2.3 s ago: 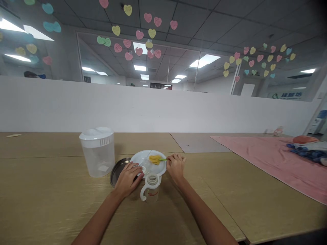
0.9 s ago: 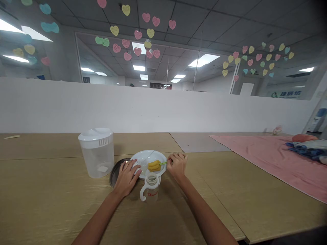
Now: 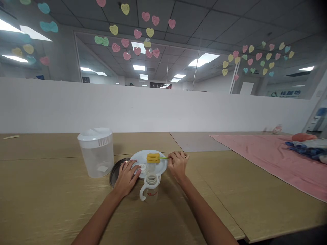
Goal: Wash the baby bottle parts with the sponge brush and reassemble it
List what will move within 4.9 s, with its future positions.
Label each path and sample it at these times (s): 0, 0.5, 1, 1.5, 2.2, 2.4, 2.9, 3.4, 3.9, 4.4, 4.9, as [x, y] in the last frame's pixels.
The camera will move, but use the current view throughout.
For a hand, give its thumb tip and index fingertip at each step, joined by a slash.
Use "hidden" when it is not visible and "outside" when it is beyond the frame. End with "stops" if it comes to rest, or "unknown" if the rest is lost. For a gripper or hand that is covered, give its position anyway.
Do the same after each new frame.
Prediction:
yellow sponge brush with green handle: [160, 158] [163, 162] [160, 165] [155, 162] [151, 162] [150, 165] [152, 156] [153, 157] [153, 157] [162, 160] [158, 166]
clear dome bottle cap: [151, 167] [151, 167] [151, 167] [145, 161] [137, 163] [133, 169] [129, 156] [123, 164] [124, 164] [124, 161] [124, 161]
left hand: [139, 171]/[141, 169] [139, 171]/[141, 169] [139, 171]/[141, 169] [139, 171]/[140, 163] [135, 166]/[134, 161] [134, 166]/[134, 169] [128, 163]/[128, 154] [125, 163]/[121, 160] [124, 167]/[123, 167] [126, 163]/[125, 158] [136, 169]/[138, 166]

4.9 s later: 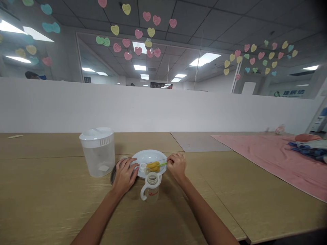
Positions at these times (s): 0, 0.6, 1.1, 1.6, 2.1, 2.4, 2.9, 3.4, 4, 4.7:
clear silicone nipple: hidden hidden hidden hidden hidden [139, 167] [139, 167] [136, 165] [118, 161] hidden
left hand: [137, 169]/[139, 166] [139, 171]/[141, 171] [142, 171]/[141, 172] [139, 169]/[139, 168] [138, 167]/[138, 166] [136, 167]/[138, 167] [137, 167]/[138, 167] [132, 164]/[133, 163] [122, 158]/[120, 159] [127, 163]/[126, 161]

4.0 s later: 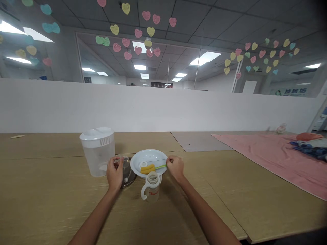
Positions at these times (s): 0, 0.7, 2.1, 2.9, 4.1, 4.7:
white bottle collar ring: [144, 165] [144, 165] [144, 165] [137, 166] [131, 167] [124, 163]
left hand: [122, 158]/[121, 159] [128, 163]/[126, 161] [124, 170]/[125, 165] [132, 165]/[134, 162] [129, 167]/[133, 161] [120, 165]/[125, 159]

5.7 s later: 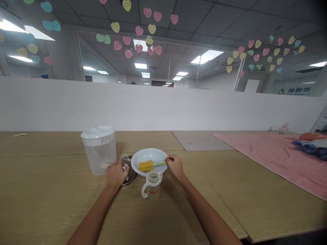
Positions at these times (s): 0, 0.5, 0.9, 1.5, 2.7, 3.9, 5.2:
white bottle collar ring: [125, 167] [126, 166] [125, 167] [125, 167] [126, 166] [125, 163] [124, 157]
left hand: [126, 166]/[123, 166] [127, 166]/[124, 169] [127, 167]/[123, 164] [125, 165]/[124, 164] [126, 161]/[124, 160] [124, 160]/[123, 161] [123, 159]/[121, 160]

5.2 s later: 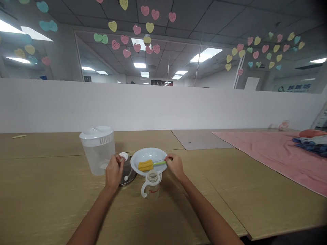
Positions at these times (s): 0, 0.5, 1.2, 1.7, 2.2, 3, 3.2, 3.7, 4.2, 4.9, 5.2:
yellow sponge brush with green handle: [153, 164] [153, 164] [153, 164] [153, 164] [153, 164] [153, 164] [153, 164] [153, 164] [153, 164] [153, 164] [160, 162]
baby bottle with white handles: [153, 184] [153, 184] [153, 184] [153, 184] [153, 184] [153, 184] [153, 184] [153, 184] [153, 184] [159, 182] [149, 174]
white bottle collar ring: [124, 157] [125, 158] [123, 158] [124, 158] [124, 157] [124, 158] [124, 158] [121, 163] [123, 166] [121, 171] [121, 171]
left hand: [123, 159]/[121, 160] [123, 160]/[122, 158] [121, 158]/[119, 154] [122, 157]/[120, 153] [122, 157]/[118, 153] [122, 158]/[119, 156] [122, 158]/[119, 155] [118, 165]/[120, 154] [124, 163]/[125, 160] [160, 189]/[160, 171] [153, 180]/[146, 164]

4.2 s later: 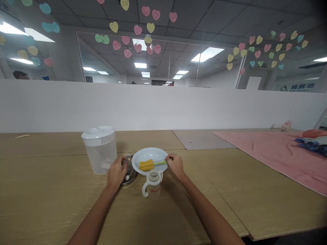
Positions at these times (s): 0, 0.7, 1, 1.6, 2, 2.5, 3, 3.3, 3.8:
yellow sponge brush with green handle: [154, 164] [154, 164] [161, 162] [155, 156] [154, 155] [152, 157] [149, 159] [147, 161] [178, 142]
baby bottle with white handles: [154, 184] [160, 182] [150, 173] [125, 159] [124, 158] [124, 159] [126, 160] [132, 161] [120, 157]
left hand: [125, 162]/[126, 160] [161, 189]/[161, 170] [153, 180]/[147, 164] [130, 161]/[129, 152] [127, 163]/[132, 152] [128, 164]/[134, 154] [131, 165]/[136, 155] [135, 165]/[140, 156] [126, 162]/[133, 154]
right hand: [169, 159]/[164, 160] [169, 159]/[165, 161] [172, 158]/[168, 158] [171, 155]/[168, 154] [170, 154]/[167, 154] [170, 157]/[165, 156] [165, 162]/[159, 158] [161, 164]/[156, 161] [191, 150]/[188, 151]

